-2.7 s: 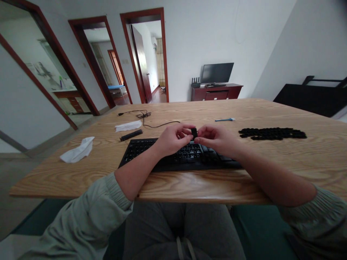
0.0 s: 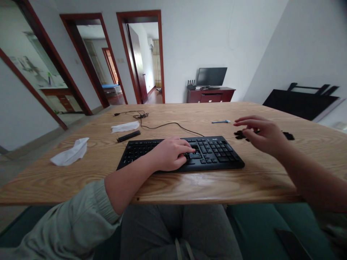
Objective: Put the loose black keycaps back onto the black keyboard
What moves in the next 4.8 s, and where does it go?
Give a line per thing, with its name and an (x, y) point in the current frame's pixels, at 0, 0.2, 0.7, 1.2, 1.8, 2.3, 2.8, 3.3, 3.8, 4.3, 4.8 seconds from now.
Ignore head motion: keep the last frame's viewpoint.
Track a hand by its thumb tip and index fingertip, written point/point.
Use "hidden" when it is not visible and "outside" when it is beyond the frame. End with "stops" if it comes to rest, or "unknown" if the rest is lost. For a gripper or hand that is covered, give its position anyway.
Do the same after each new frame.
black keycap: (195, 152) (194, 150) (186, 156) hidden hidden hidden hidden hidden hidden (205, 140) (225, 131)
left hand: (183, 156)/(194, 153) (185, 156)/(194, 152) (186, 172)/(188, 144) (185, 171)/(188, 145) (184, 171)/(186, 144) (185, 170)/(186, 144) (185, 178)/(188, 143) (185, 178)/(189, 144) (185, 179)/(185, 141) (183, 178)/(186, 142) (170, 142)/(170, 121)
right hand: (243, 130)/(234, 128) (252, 133)/(243, 131) (192, 166)/(190, 165) (187, 165)/(185, 163) (183, 165)/(183, 160) (182, 165)/(181, 158) (201, 162)/(190, 157) (192, 165)/(193, 163) (192, 165)/(192, 166) (207, 144)/(201, 142) (225, 130)/(225, 129)

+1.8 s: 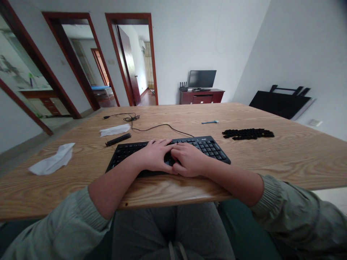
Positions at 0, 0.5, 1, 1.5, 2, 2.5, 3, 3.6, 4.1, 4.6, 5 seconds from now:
black keycap: hidden hidden hidden hidden hidden (195, 141) (214, 130) (120, 133) (113, 153) (114, 161) (118, 164)
left hand: (175, 172)/(177, 145) (176, 171)/(177, 145) (175, 179)/(179, 144) (176, 179)/(179, 145) (176, 180)/(176, 142) (174, 180)/(177, 143) (160, 144)/(160, 123) (126, 141)/(126, 132) (112, 148)/(112, 151) (113, 164)/(119, 155) (109, 170)/(118, 166)
right hand: (173, 166)/(174, 162) (173, 166)/(173, 159) (191, 162)/(180, 157) (182, 166)/(183, 164) (182, 166)/(182, 166) (196, 144)/(191, 142) (214, 130)/(215, 129) (115, 138)/(119, 130) (115, 159)/(110, 151) (120, 163)/(115, 160) (123, 167)/(122, 167)

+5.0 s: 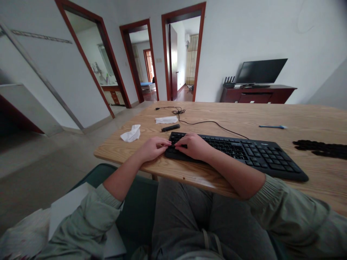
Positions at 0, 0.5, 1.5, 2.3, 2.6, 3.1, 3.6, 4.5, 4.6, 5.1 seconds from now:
black keycap: hidden hidden hidden hidden hidden hidden hidden hidden (314, 151) (280, 141)
left hand: (166, 148)/(172, 146) (166, 149)/(172, 147) (165, 149)/(173, 147) (164, 151)/(174, 148) (165, 150)/(173, 147) (165, 150)/(174, 147) (166, 151)/(173, 148) (168, 111)/(172, 108) (169, 114)/(173, 110) (167, 120)/(171, 114)
right hand: (177, 148)/(175, 148) (179, 150)/(174, 150) (180, 149)/(174, 148) (180, 153)/(174, 150) (180, 151)/(173, 148) (180, 150)/(173, 149) (180, 153)/(174, 150) (324, 153)/(316, 150) (321, 153)/(314, 151) (279, 147)/(277, 142)

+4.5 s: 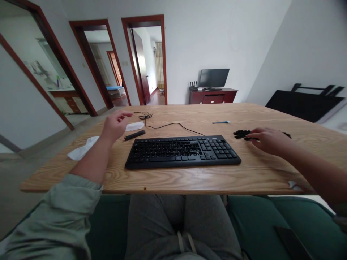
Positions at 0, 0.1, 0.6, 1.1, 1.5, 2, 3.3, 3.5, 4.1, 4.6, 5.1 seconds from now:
black keycap: hidden (246, 140) (223, 136) (147, 144) (146, 150) (143, 155) (143, 157) (143, 157) (142, 158) (142, 157) hidden
left hand: (126, 121)/(132, 117) (130, 123)/(134, 118) (130, 129)/(134, 122) (131, 127)/(134, 121) (132, 126)/(133, 120) (133, 126)/(134, 122) (133, 127)/(136, 127) (133, 127)/(136, 127) (134, 127)/(136, 128) (134, 128)/(136, 129) (132, 127)/(134, 127)
right hand: (251, 140)/(247, 138) (249, 140)/(246, 139) (222, 141)/(221, 137) (147, 148)/(146, 144) (149, 154)/(146, 147) (144, 156)/(143, 156) (146, 158)/(144, 159) (146, 158)/(144, 159) (149, 162)/(142, 161) (147, 160)/(142, 160) (255, 140)/(251, 138)

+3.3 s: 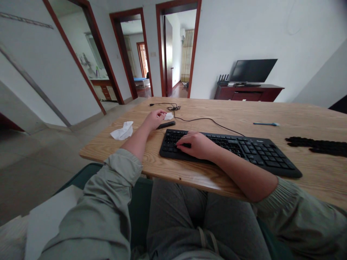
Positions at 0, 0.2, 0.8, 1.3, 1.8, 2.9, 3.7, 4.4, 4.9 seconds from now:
black keycap: hidden hidden hidden hidden (322, 148) (235, 136) (181, 147) stops
right hand: (179, 147)/(176, 148) (180, 147)/(176, 148) (183, 152)/(174, 150) (180, 150)/(174, 148) (327, 151)/(318, 147) (240, 141)/(232, 136) (186, 149)/(179, 148) stops

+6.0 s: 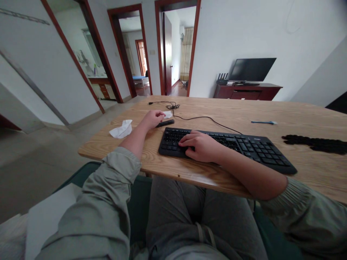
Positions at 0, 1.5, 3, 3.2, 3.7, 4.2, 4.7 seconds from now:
black keycap: hidden (313, 149) (184, 144) stops
right hand: (187, 150)/(178, 148) (313, 150)/(314, 150) (186, 146)/(184, 145) (187, 147)/(185, 146) (190, 146)/(186, 143) (189, 147)/(184, 147) (194, 151)/(183, 146)

